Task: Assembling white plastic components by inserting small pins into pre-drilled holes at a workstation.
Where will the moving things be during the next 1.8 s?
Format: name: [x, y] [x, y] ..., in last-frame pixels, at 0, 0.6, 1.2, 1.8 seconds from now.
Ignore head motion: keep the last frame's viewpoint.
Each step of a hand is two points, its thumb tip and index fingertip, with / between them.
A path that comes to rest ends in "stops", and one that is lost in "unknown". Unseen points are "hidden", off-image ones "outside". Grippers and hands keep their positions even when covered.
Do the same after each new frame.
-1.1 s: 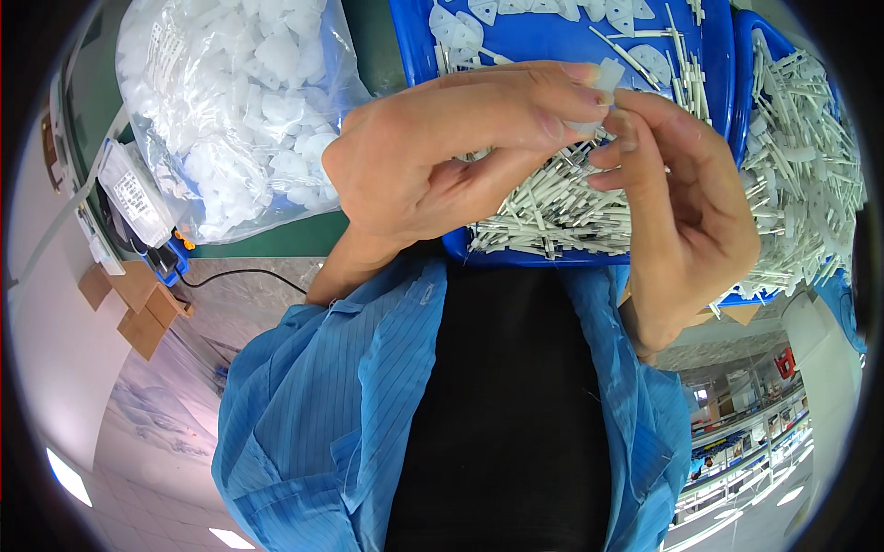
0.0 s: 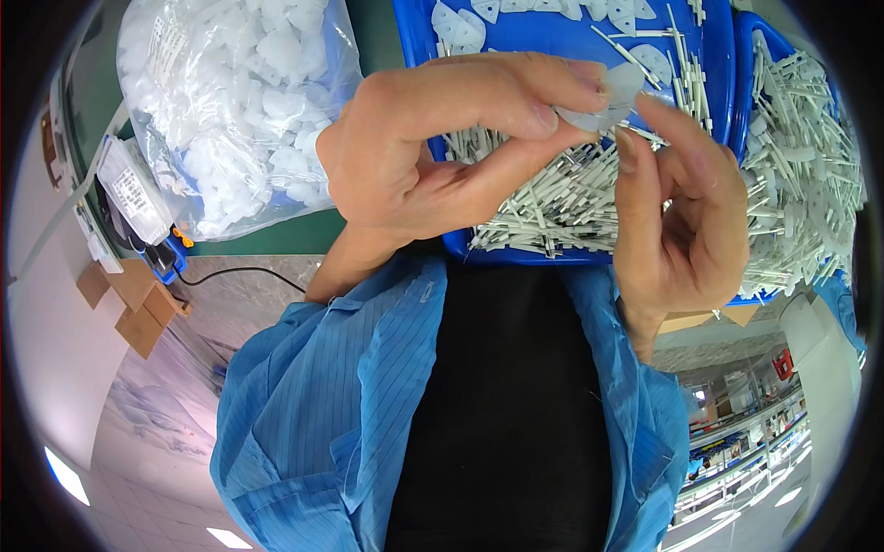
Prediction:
left hand: [549, 147]/[545, 88] [551, 147]/[549, 92] [546, 137]/[513, 68] [557, 136]/[520, 67]

